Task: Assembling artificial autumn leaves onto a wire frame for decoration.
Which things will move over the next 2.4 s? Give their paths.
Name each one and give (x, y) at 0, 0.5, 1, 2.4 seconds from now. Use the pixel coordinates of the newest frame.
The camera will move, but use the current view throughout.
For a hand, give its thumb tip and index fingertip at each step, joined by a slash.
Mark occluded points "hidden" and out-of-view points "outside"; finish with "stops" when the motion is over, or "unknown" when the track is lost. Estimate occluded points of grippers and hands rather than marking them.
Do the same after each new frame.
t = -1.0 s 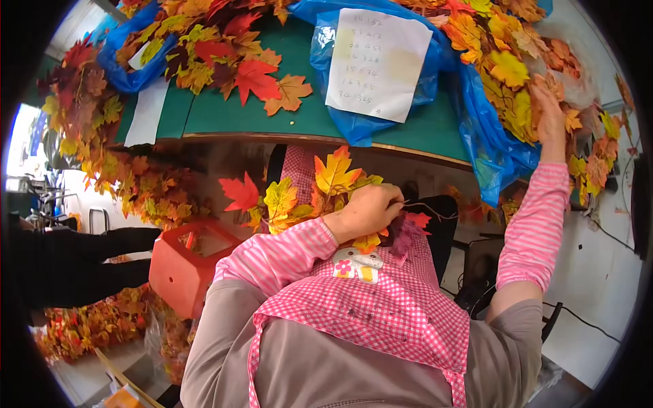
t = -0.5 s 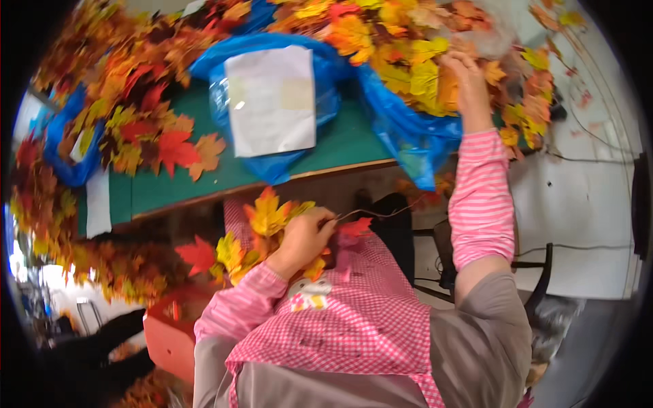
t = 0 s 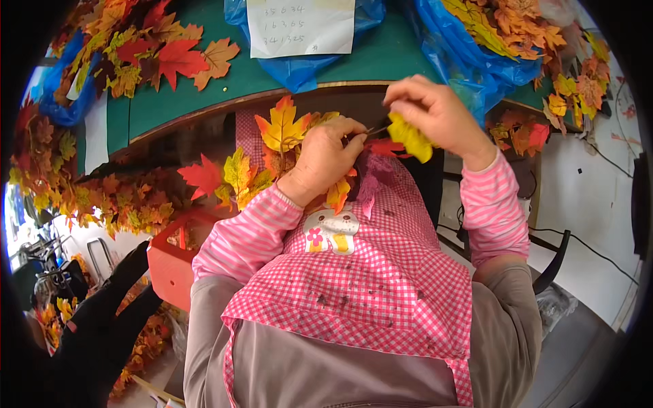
wire garland with autumn leaves: (281, 158) (280, 167) (280, 165) (270, 150)
yellow artificial leaf: (410, 138) (390, 149) (389, 149) (377, 122)
left hand: (362, 138)/(361, 131) (358, 135)/(358, 131) (359, 141)/(359, 135) (367, 126)/(369, 126)
right hand: (400, 103)/(396, 96) (382, 125)/(378, 121) (380, 126)/(376, 121) (371, 159)/(357, 142)

